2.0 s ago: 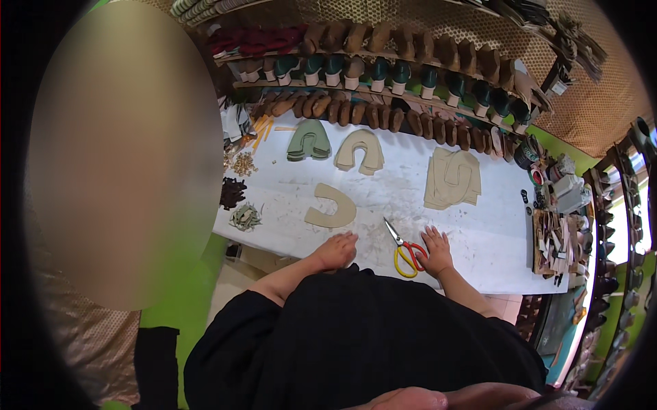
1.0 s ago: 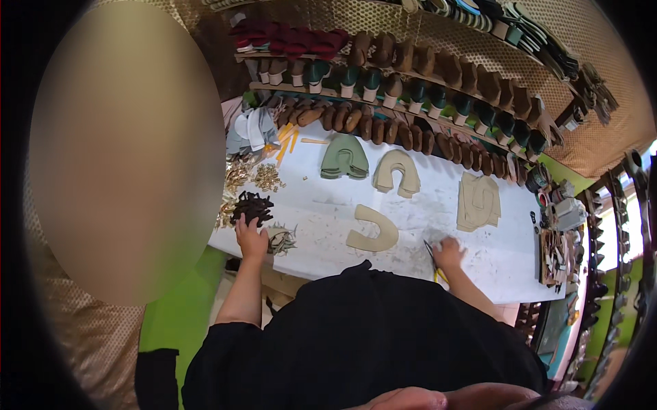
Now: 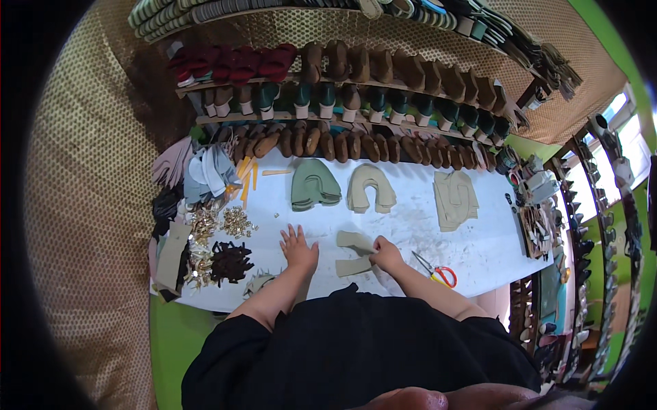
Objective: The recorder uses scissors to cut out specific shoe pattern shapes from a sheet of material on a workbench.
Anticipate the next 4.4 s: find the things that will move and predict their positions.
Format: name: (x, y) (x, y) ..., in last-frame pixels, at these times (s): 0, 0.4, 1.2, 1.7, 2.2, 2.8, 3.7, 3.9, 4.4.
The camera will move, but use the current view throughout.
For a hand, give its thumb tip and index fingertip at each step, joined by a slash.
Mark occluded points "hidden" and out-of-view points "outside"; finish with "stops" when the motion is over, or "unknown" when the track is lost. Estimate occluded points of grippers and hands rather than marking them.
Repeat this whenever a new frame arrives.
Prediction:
beige U-shaped shoe piece: (362, 250) (370, 212) (367, 174) stops
beige U-shaped shoe piece: hidden hidden hidden hidden hidden (326, 181) (347, 203) (347, 204) (350, 193)
right hand: (373, 257)/(378, 247) (380, 211)/(377, 198) (368, 174)/(365, 161) unknown

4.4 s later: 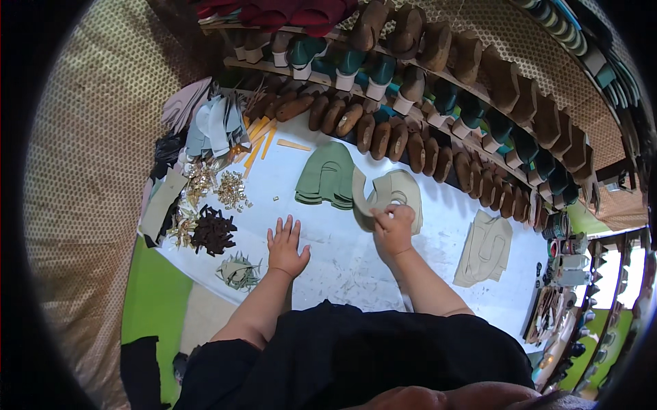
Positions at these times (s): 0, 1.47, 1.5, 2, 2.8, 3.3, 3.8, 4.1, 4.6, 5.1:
beige U-shaped shoe piece: (365, 204) (329, 250) (329, 250) (329, 250) (329, 250) (329, 250) (329, 250) (329, 250) hidden hidden
beige U-shaped shoe piece: hidden (336, 179) (334, 180) (360, 187) (346, 264) (347, 266) (329, 308) (332, 270) (329, 254) (329, 254)
right hand: (378, 220)/(375, 212) (352, 169)/(359, 166) (352, 168)/(358, 166) (386, 176)/(388, 167) (362, 236)/(358, 223) (357, 241)/(354, 233) (351, 288)/(343, 280) (352, 251)/(348, 241) (345, 160)/(355, 149) (343, 161)/(349, 159)

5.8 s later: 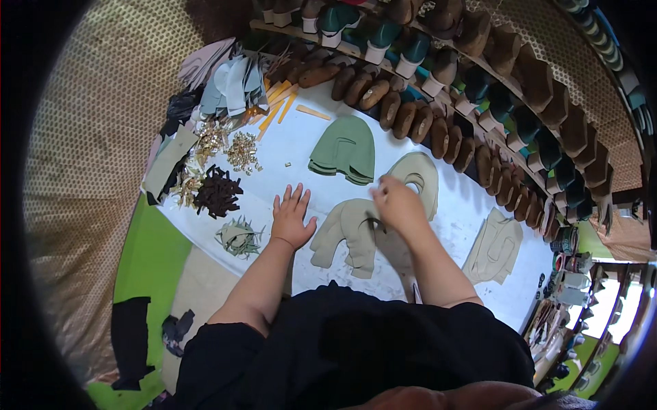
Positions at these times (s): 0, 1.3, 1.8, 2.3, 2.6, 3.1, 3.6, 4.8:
beige U-shaped shoe piece: (361, 227) (359, 270) (347, 231) (342, 240) (345, 235) stops
stack of green and beige U-shaped pieces: (344, 150) (344, 150) (344, 150) (344, 150) (344, 150) (344, 150) (344, 150) (431, 202)
right hand: (371, 194)/(382, 189) (356, 266)/(355, 255) (371, 216)/(379, 211) (339, 230)/(347, 225) (339, 219)/(345, 215) (333, 257)/(321, 230) (341, 248)/(335, 242) (434, 206)/(447, 195)

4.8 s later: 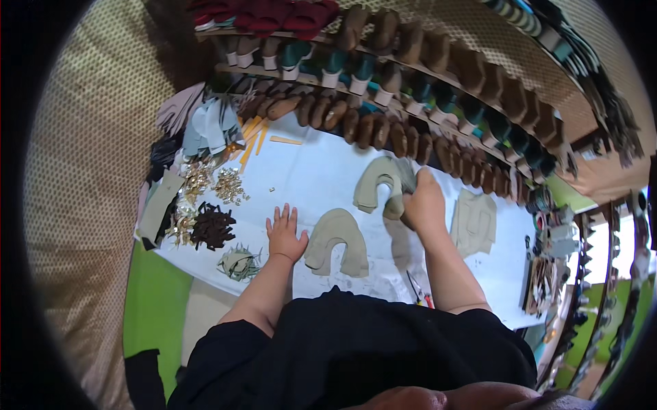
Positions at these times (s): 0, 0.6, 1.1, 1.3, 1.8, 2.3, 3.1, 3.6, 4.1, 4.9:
stack of green and beige U-shaped pieces: (402, 188) (373, 258) (370, 256) (375, 259) (379, 256) (388, 264) (379, 281) (374, 259) (362, 262) (383, 268)
left hand: (305, 232)/(295, 209) (305, 231)/(297, 209) (325, 249)/(324, 234) (346, 259)/(344, 242) (362, 267)/(361, 255) (367, 260)/(367, 254) (318, 264)/(316, 253) (320, 266)/(314, 256) (297, 289)/(291, 282) (323, 252)/(311, 227)
right hand: (407, 194)/(415, 182) (407, 248)/(406, 241) (393, 249)/(398, 246) (399, 252)/(400, 249) (392, 290)/(390, 286) (407, 262)/(410, 251) (416, 291)/(405, 283) (368, 245)/(357, 237) (364, 248)/(357, 222) (395, 270)/(385, 253)

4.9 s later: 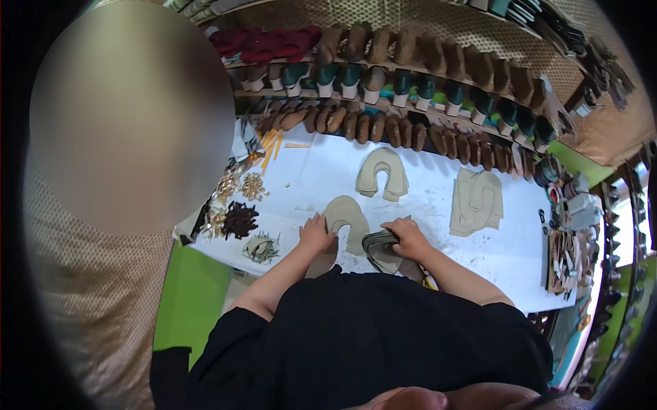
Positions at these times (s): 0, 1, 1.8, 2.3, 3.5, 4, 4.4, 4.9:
beige U-shaped shoe piece: (344, 217) (353, 217) (348, 213) (340, 180) (337, 158) stops
stack of green and beige U-shaped pieces: (384, 243) (387, 237) (390, 238) (391, 234) (345, 199) (315, 212) (310, 211) (309, 214)
left hand: (335, 237)/(324, 216) (348, 221)/(349, 213) (343, 213)/(337, 199) (337, 180)/(330, 174) (345, 222)/(347, 203) (309, 213)/(302, 192) (302, 207)/(298, 191) (310, 199)/(306, 199)
right hand: (396, 245)/(384, 228) (399, 246)/(391, 229) (403, 245)/(395, 231) (403, 245)/(397, 230) (358, 211)/(361, 193) (354, 217)/(361, 201) (428, 234)/(435, 222) (433, 290)/(442, 276)

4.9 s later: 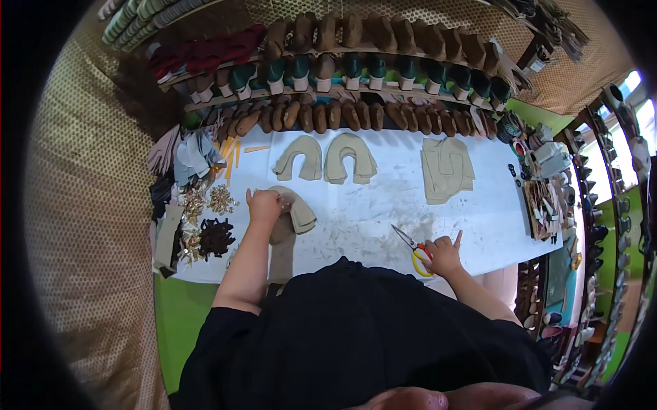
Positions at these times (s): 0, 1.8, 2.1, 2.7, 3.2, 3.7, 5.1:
scissors with red and yellow handles: (415, 250) (373, 256) (373, 258) (368, 257) (370, 258) (370, 259) (371, 271)
beige U-shaped shoe piece: (287, 203) (323, 227) (323, 228) (323, 228) (323, 229) (324, 228) (328, 240)
left hand: (280, 201)/(275, 202) (340, 256)/(337, 247) (341, 261)/(337, 250) (343, 263)/(337, 251) (343, 263)/(338, 252) (343, 264)/(339, 252) (349, 275)/(346, 263)
right hand: (423, 262)/(428, 246) (366, 255)/(376, 265) (365, 257)/(378, 265) (361, 257)/(375, 265) (362, 260)/(373, 265) (365, 262)/(376, 268) (361, 275)/(372, 272)

